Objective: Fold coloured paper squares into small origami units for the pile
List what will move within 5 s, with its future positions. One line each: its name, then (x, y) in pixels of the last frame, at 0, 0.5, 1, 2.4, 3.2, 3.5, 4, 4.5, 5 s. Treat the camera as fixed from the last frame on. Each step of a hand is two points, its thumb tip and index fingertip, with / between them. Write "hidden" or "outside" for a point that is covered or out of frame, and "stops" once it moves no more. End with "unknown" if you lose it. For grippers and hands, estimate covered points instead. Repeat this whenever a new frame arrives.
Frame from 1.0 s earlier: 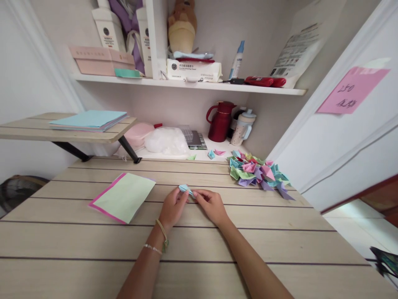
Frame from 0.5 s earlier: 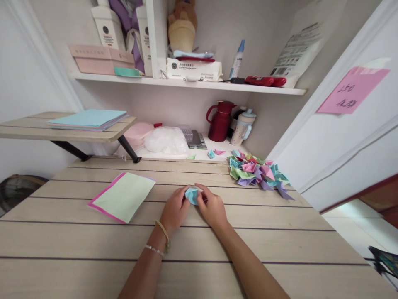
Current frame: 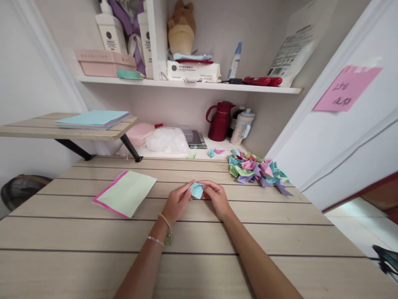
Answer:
left hand: (192, 191)/(194, 181) (189, 188)/(189, 183) (193, 192)/(191, 186) (192, 192)/(192, 184) (193, 193)/(190, 188) (191, 191)/(189, 185) (195, 195)/(191, 187) (193, 190)/(190, 190) (194, 194)/(189, 190)
right hand: (203, 187)/(198, 183) (197, 194)/(194, 184) (198, 191)/(195, 186) (196, 194)/(193, 185) (200, 189)/(197, 187) (198, 193)/(196, 184) stops

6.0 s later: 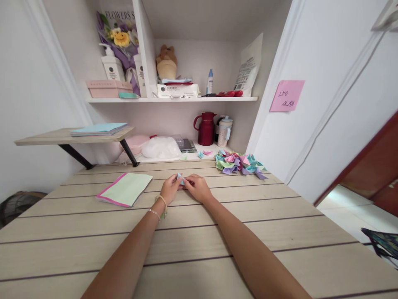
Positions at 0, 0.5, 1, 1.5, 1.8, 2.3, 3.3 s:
right hand: (185, 182)/(182, 183) (186, 181)/(182, 183) (189, 182)/(183, 177) (188, 180)/(184, 174) (187, 180)/(184, 179) (184, 184)/(183, 185) (183, 181)/(184, 180)

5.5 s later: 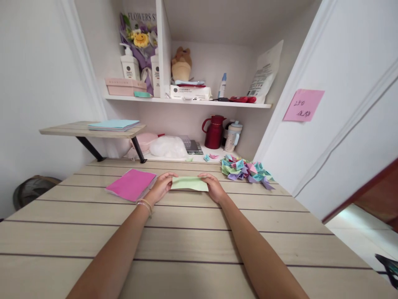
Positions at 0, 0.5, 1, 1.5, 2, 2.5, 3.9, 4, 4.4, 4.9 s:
light green paper square: (189, 184) (184, 177) (185, 183) (189, 180) (188, 176) (183, 182) (191, 188) (191, 187) (191, 184) (194, 184)
left hand: (175, 179)/(177, 178) (175, 174)/(171, 169) (184, 184)/(184, 179) (186, 186)/(183, 174) (186, 184)/(181, 173) (188, 189)/(188, 178) (190, 189)/(189, 181) (190, 190)/(189, 182) (189, 185)/(189, 180) (190, 186)/(190, 180)
right hand: (202, 180)/(200, 177) (197, 187)/(190, 175) (190, 192)/(188, 189) (197, 178)/(199, 170) (196, 181)/(197, 172) (194, 185)/(192, 181) (193, 183)/(194, 184) (192, 184)/(194, 184) (194, 182)/(195, 177) (194, 181)/(194, 175)

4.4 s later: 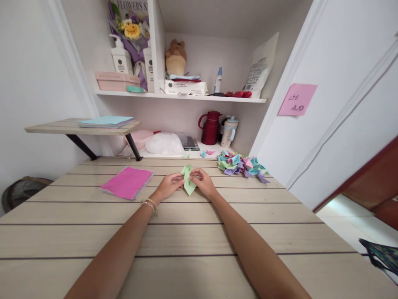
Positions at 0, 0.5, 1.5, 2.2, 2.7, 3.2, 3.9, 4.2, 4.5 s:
light green paper square: (188, 180) (190, 181) (191, 182) (196, 179) (189, 179) (186, 179) (181, 176) stops
left hand: (186, 182)/(185, 177) (186, 183)/(186, 176) (189, 186)/(189, 174) (193, 190)/(192, 172) (185, 180)/(187, 175) (182, 175)/(181, 173) (183, 178)/(182, 178) (186, 183)/(184, 177) (185, 183)/(184, 176)

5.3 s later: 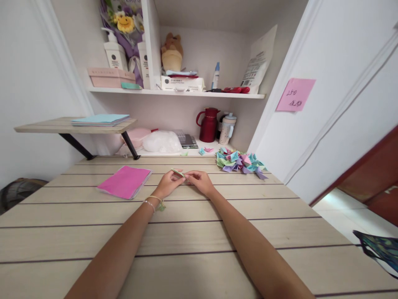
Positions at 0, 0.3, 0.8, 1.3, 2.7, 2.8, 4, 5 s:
light green paper square: (179, 174) (179, 173) (182, 175) (187, 178) (184, 175) (184, 175) (184, 182) (182, 181)

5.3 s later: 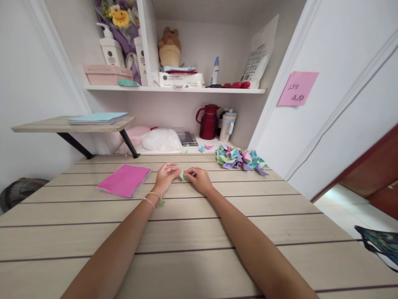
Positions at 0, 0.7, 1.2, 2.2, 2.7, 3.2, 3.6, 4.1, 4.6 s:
light green paper square: (182, 174) (184, 174) (184, 176) (180, 168) (239, 144) hidden hidden hidden hidden
bright pink paper square: (124, 180) (124, 180) (124, 180) (124, 180) (122, 179) (139, 159) (179, 164) (183, 174) (182, 175)
left hand: (180, 172)/(176, 165) (185, 176)/(184, 174) (184, 174)/(183, 175) (179, 170)/(177, 169) (150, 175)/(140, 170) (145, 163)/(142, 167) (168, 158)/(168, 160) (172, 172)/(171, 173) (168, 171)/(169, 168)
right hand: (186, 175)/(185, 175) (187, 175)/(185, 173) (187, 178)/(184, 174) (187, 173)/(185, 171) (245, 151)/(244, 149) (247, 149)/(247, 147) (194, 166)/(191, 167) (191, 171)/(191, 166) (195, 170)/(192, 169)

